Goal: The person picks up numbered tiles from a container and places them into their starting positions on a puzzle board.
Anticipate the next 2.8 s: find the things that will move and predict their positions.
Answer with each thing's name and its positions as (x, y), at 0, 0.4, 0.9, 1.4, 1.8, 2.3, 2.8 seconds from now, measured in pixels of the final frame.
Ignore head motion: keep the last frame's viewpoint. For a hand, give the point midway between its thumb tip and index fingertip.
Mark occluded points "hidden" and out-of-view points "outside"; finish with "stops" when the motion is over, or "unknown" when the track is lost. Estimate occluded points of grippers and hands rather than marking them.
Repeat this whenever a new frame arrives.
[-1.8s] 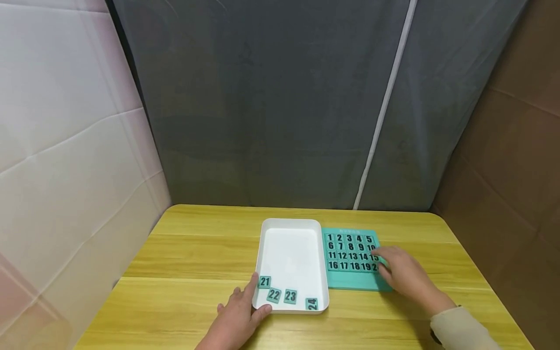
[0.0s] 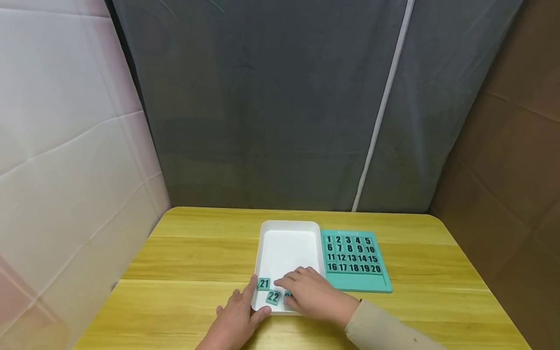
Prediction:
teal number 21 tile: (263, 284) (264, 284) (265, 290) (267, 289) (270, 287) (296, 274) (303, 269)
right hand: (268, 289) (258, 279) (262, 287) (252, 292) (253, 294) (278, 274) (290, 267)

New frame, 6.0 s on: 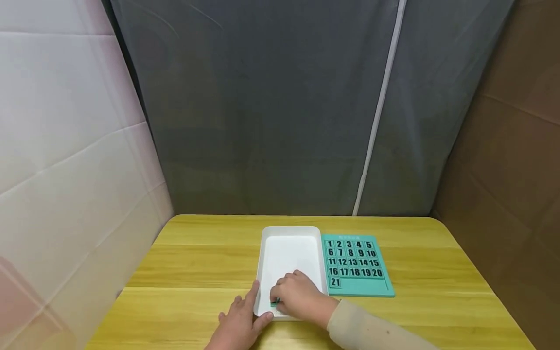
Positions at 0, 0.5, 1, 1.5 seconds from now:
teal number 22 tile: (276, 302) (276, 301) (289, 285) (327, 274)
right hand: (263, 303) (266, 301) (279, 284) (315, 273)

